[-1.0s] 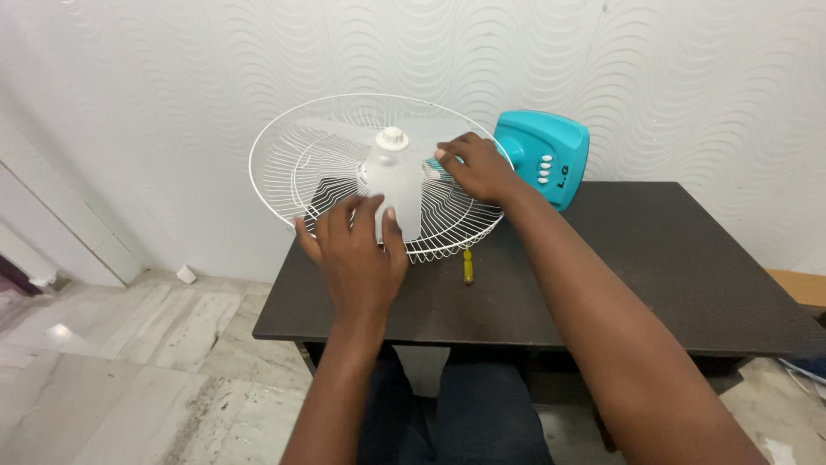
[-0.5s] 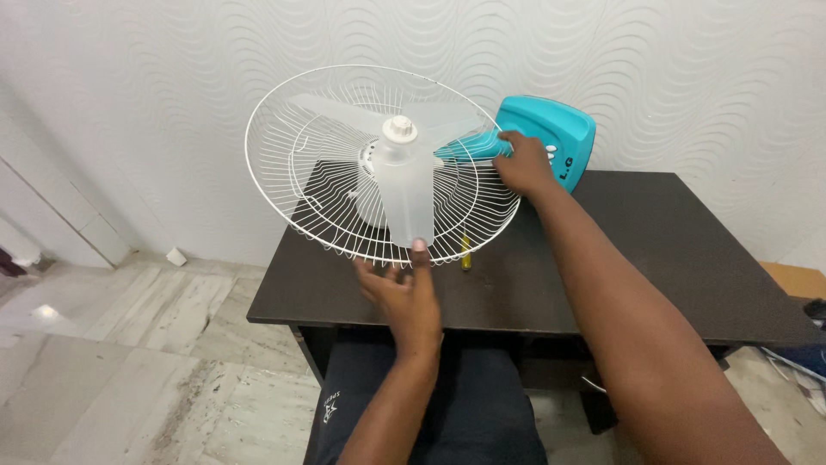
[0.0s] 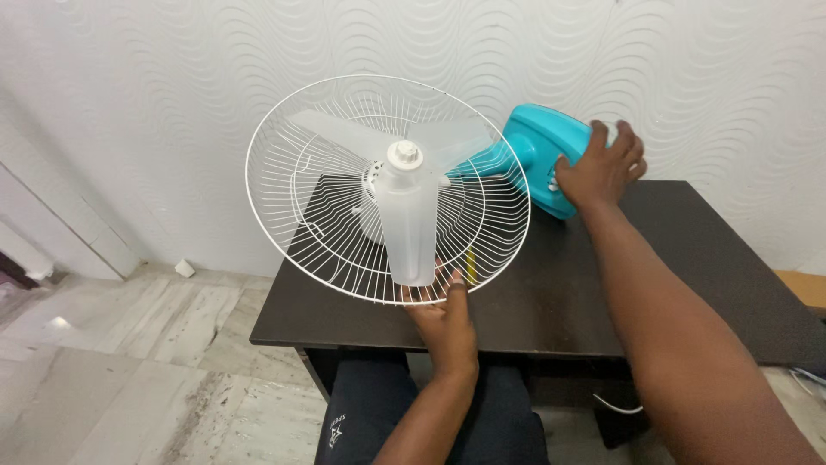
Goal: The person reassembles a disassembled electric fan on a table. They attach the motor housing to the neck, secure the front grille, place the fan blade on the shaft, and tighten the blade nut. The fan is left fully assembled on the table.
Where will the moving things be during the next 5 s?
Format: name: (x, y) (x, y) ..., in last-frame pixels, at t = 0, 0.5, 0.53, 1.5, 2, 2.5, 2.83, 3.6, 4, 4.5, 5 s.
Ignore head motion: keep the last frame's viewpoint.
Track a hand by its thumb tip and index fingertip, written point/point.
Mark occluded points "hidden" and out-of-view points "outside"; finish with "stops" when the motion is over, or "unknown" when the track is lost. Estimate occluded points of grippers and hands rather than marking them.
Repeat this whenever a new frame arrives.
teal and white table fan: (416, 174) (413, 175) (413, 174) (454, 72) (463, 72) (470, 82) (466, 90) (456, 99) (451, 102) (433, 119) (429, 120)
left hand: (459, 278)/(414, 269) (451, 289)/(409, 264) (447, 286)/(405, 260) (397, 133)/(375, 92) (388, 112)/(376, 73) (362, 109)/(369, 76) (360, 126)/(361, 97) (423, 250)/(392, 234) (418, 257)/(398, 258) (420, 252)/(410, 261) (428, 255)/(416, 265)
right hand: (565, 161)/(601, 126) (564, 165)/(604, 156) (563, 166)/(603, 157) (517, 181)/(545, 189) (485, 201)/(534, 205) (458, 228)/(485, 208) (446, 241)/(469, 206) (460, 250)/(460, 209) (437, 255)/(442, 217) (433, 263)/(423, 236) (434, 254)/(429, 240)

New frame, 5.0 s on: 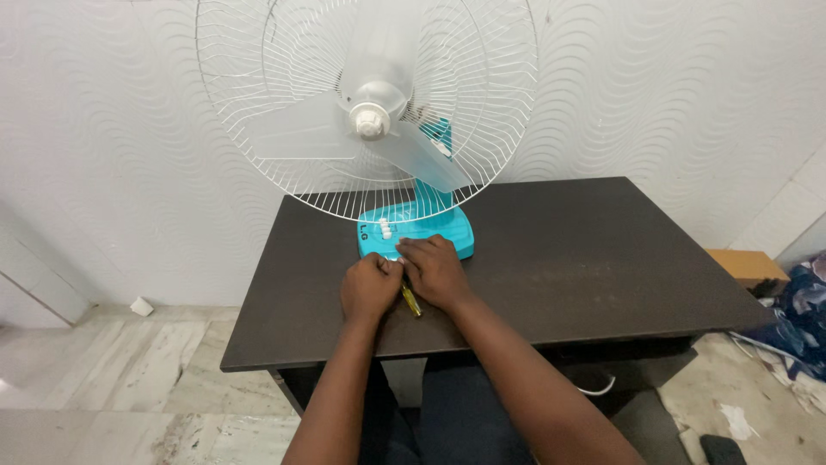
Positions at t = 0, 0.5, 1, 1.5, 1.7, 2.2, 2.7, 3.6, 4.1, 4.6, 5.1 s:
teal and white table fan: (387, 133) (387, 133) (387, 133) (383, 133) (377, 133) (350, 138) (345, 144) stops
yellow-handled screwdriver: (409, 297) (409, 297) (408, 288) (436, 251) (432, 254) (435, 261) (436, 258) (480, 241) (465, 255) (466, 256) (471, 239)
left hand: (396, 261)/(385, 272) (400, 260)/(390, 266) (403, 254)/(396, 256) (404, 258)/(396, 246) (401, 255)/(387, 247) (387, 250)/(367, 247) (386, 253)/(367, 254) (462, 256)/(461, 248) (466, 265)/(461, 245) (460, 263)/(460, 252) (450, 244)/(446, 254)
right hand: (402, 260)/(397, 247) (408, 264)/(403, 250) (405, 276)/(407, 263) (431, 245)/(442, 235) (428, 250)/(436, 238) (421, 253)/(424, 242) (421, 254)/(424, 244) (461, 237)/(471, 243) (468, 242)/(469, 239) (467, 244)/(469, 244) (468, 240)/(470, 253)

